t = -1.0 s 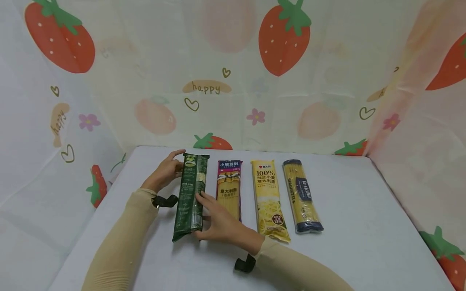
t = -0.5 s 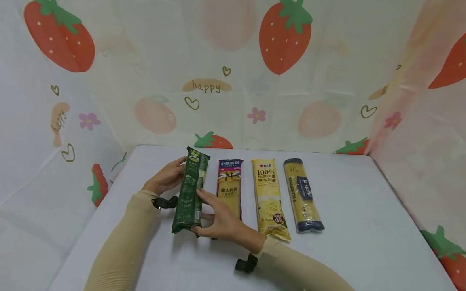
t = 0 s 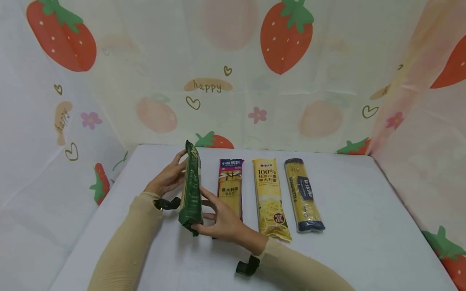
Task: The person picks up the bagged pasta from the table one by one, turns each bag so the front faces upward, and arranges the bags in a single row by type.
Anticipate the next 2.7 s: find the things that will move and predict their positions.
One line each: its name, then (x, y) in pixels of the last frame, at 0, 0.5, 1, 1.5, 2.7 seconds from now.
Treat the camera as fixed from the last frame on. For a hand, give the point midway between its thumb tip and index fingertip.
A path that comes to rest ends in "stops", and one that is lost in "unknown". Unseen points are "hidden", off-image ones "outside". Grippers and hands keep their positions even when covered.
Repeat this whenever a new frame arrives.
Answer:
left hand: (190, 153) (193, 153) (194, 155) (194, 157) (199, 159)

